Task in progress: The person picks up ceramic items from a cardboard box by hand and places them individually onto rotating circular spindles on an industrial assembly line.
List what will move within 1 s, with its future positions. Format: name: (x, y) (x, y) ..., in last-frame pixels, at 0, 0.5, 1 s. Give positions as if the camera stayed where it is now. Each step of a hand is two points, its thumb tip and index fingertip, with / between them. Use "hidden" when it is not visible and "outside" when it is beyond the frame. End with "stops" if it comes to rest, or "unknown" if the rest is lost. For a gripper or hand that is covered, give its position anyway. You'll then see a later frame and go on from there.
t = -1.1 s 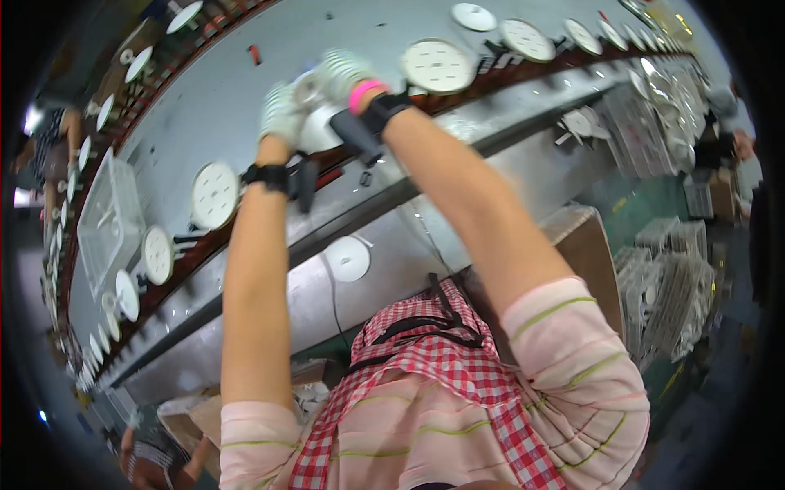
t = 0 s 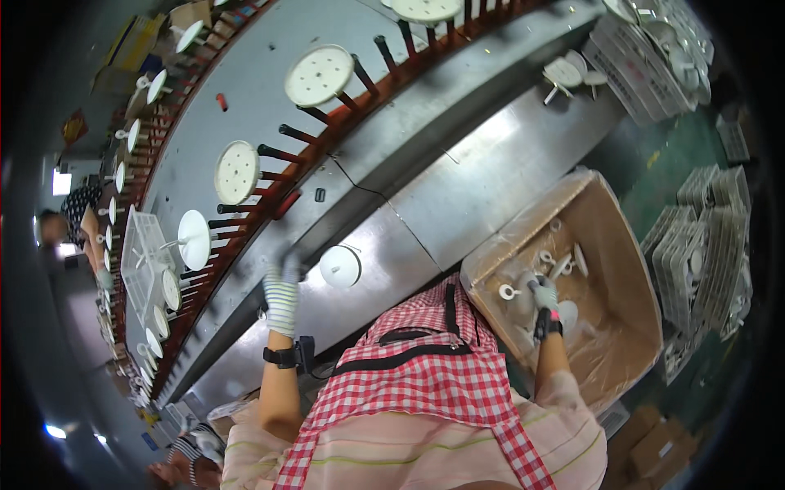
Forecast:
white ceramic disc with ring-topped stem: hidden (406, 162) (346, 62)
left hand: (293, 252)/(285, 240) (396, 145)/(394, 122) (311, 42)/(322, 57)
right hand: (528, 276)/(531, 272) (423, 169)/(425, 123) (338, 52)/(352, 24)

